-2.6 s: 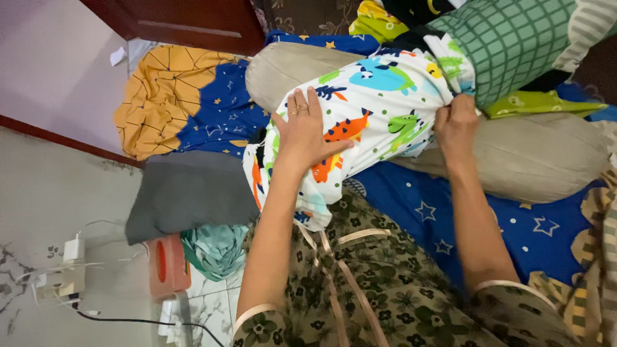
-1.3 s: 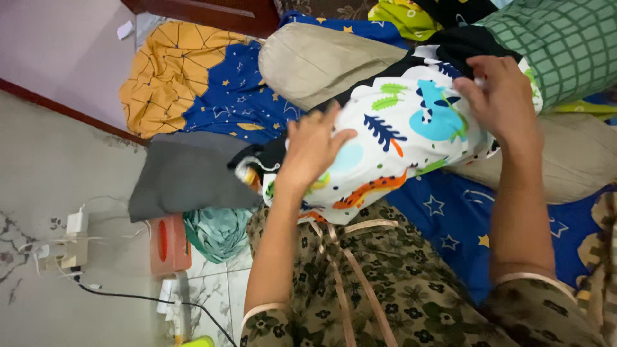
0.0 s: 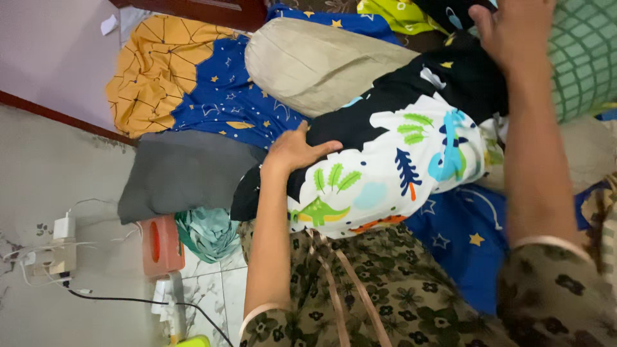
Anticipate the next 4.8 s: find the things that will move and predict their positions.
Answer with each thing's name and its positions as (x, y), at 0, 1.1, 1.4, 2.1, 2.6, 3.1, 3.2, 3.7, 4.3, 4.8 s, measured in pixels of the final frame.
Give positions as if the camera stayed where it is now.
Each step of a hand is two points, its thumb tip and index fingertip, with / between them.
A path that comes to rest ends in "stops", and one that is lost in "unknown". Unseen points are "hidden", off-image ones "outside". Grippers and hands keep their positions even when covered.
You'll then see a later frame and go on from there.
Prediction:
dinosaur and space print bolster cover: (386, 145) (416, 96) (412, 96) (411, 93) (405, 105) (403, 107) (400, 107) (402, 107) (407, 114) (407, 119)
green checked bolster: (581, 63) (604, 91) (603, 88) (603, 82) (587, 82) (591, 76) (585, 76) (587, 77) (591, 79) (598, 81)
left hand: (342, 147)/(304, 121) (338, 143)/(339, 139) (365, 163)/(338, 134) (368, 125)/(347, 108) (376, 161)/(343, 100) (377, 170)/(347, 112) (377, 169)/(347, 111) (379, 171)/(349, 113) (396, 135)/(361, 102) (402, 140)/(374, 95)
right hand: (481, 22)/(493, 6) (451, 104)/(482, 87) (451, 89)/(465, 90) (441, 99)/(452, 101) (457, 95)/(467, 93) (408, 85)/(432, 66) (417, 81)/(438, 60) (435, 69)/(459, 63) (452, 77)/(460, 76) (469, 89)/(474, 76)

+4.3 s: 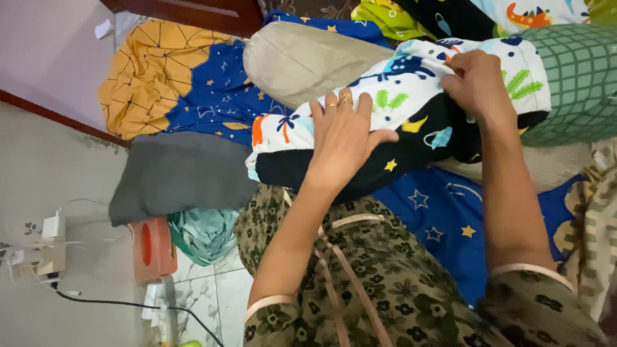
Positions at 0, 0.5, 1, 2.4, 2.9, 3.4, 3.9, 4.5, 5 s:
dinosaur and space print bolster cover: (405, 116) (404, 121) (409, 138) (414, 162) (421, 85) (407, 96) (412, 99) (414, 112) (415, 117)
green checked bolster: (580, 85) (586, 86) (593, 93) (590, 103) (592, 89) (596, 68) (592, 73) (612, 68) (599, 70)
left hand: (395, 136)/(361, 103) (400, 141)/(372, 97) (405, 192)/(385, 141) (342, 179)/(323, 138) (330, 139)/(336, 85) (325, 141)/(350, 91) (336, 148)/(353, 91) (374, 153)/(368, 81) (374, 153)/(370, 85)
right hand: (447, 81)/(455, 80) (463, 93)/(468, 81) (421, 121)/(439, 96) (468, 69)/(490, 70) (580, 32)/(583, 39) (422, 88)/(449, 60) (485, 73)/(488, 75) (473, 97)/(489, 99) (435, 71)/(445, 68)

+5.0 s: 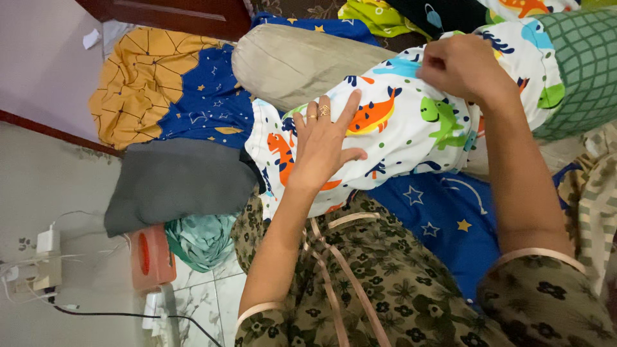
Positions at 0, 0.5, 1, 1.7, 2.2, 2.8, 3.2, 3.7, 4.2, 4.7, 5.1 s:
dinosaur and space print bolster cover: (405, 120) (405, 122) (413, 131) (411, 132) (395, 70) (399, 106) (398, 112) (400, 114) (393, 120) (396, 116) (396, 124)
green checked bolster: (588, 69) (584, 76) (591, 79) (589, 71) (582, 72) (572, 74) (572, 83) (570, 83) (558, 84) (549, 80) (543, 70)
left hand: (365, 158)/(357, 90) (374, 140)/(356, 77) (370, 173)/(342, 105) (337, 171)/(333, 117) (330, 126)/(331, 122) (339, 181)/(341, 172) (367, 131)/(344, 109) (338, 164)/(321, 107) (329, 179)/(326, 126) (326, 182)/(329, 131) (325, 179)/(329, 131)
right hand: (424, 72)/(435, 69) (475, 69)/(479, 75) (411, 85)/(421, 66) (472, 39)/(491, 31) (553, 18)/(562, 22) (393, 115)/(416, 92) (424, 101)/(430, 102) (428, 98)/(435, 94) (372, 73)/(380, 66) (406, 58)/(415, 53) (359, 64)/(362, 58)

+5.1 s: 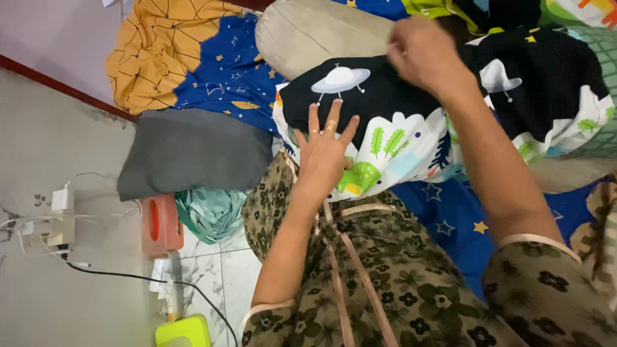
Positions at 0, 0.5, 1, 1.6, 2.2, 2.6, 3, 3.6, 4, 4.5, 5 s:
dinosaur and space print bolster cover: (429, 116) (428, 118) (432, 117) (440, 114) (437, 123) (442, 133) (427, 133) (414, 135) (407, 140) (397, 147) (409, 135)
green checked bolster: (605, 67) (596, 111) (588, 148) (590, 149) (312, 131) (332, 138) (315, 148) (308, 153) (305, 158) (299, 168) (298, 164)
left hand: (347, 168)/(357, 119) (304, 130)/(296, 130) (319, 150)/(292, 124) (303, 123)/(294, 110) (313, 151)/(304, 122) (340, 174)/(330, 143) (294, 117)/(284, 121) (294, 98)/(298, 107) (257, 75)/(266, 91) (292, 79)/(305, 86) (304, 106)/(312, 115)
right hand: (394, 49)/(397, 43) (374, 116)/(372, 96) (458, 107)/(481, 86) (441, 34)/(467, 36) (445, 45)/(451, 36) (427, 55)/(428, 41) (366, 63)/(366, 51) (320, 101)/(313, 87) (275, 90)/(278, 84) (261, 15)/(266, 34) outside

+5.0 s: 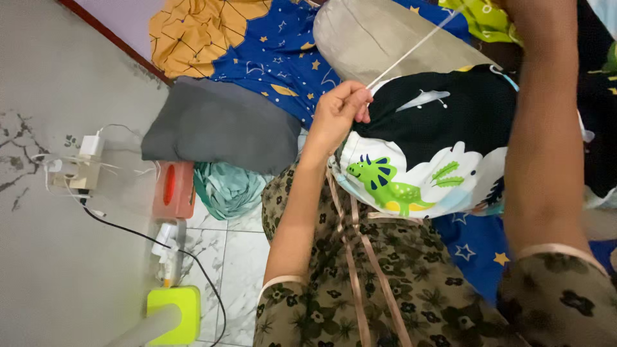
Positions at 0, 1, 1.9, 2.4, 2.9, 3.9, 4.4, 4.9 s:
green checked bolster: (352, 143) (346, 137) (357, 120) (362, 111) hidden hidden hidden hidden
left hand: (367, 89)/(371, 100) (368, 78)/(371, 91) (390, 104)/(363, 98) (366, 142)/(364, 139) (387, 90)/(382, 93) (377, 94)/(378, 90) (366, 101)/(362, 98) (367, 99)/(361, 89)
right hand: outside/(489, 1) (378, 92)/(378, 86) (398, 3)/(394, 34) outside/(420, 0) (382, 14)/(379, 34) outside/(407, 13) outside/(430, 21) (398, 6)/(390, 32)

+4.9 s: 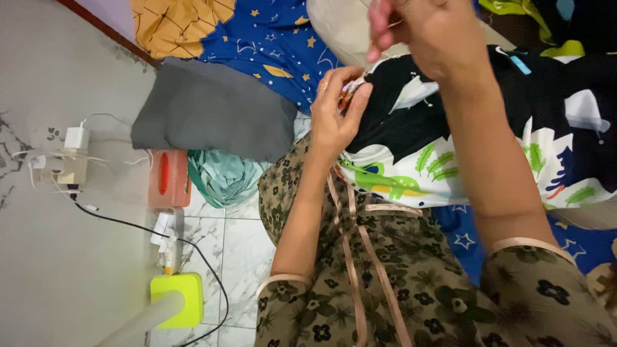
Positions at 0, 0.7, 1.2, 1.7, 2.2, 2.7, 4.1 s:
dinosaur and space print bolster cover: (463, 130) (462, 131) (476, 127) (476, 129) (478, 127) (476, 126) (469, 124)
left hand: (362, 90)/(356, 80) (370, 90)/(373, 92) (385, 94)/(378, 74) (386, 97)/(369, 55) (383, 97)/(357, 55) (380, 101)/(356, 51) (343, 82)/(342, 82)
right hand: outside/(385, 18) (413, 7)/(421, 13) (372, 77)/(369, 67) (377, 83)/(372, 80) (382, 72)/(378, 74) (373, 81)/(371, 82) (391, 13)/(390, 19)

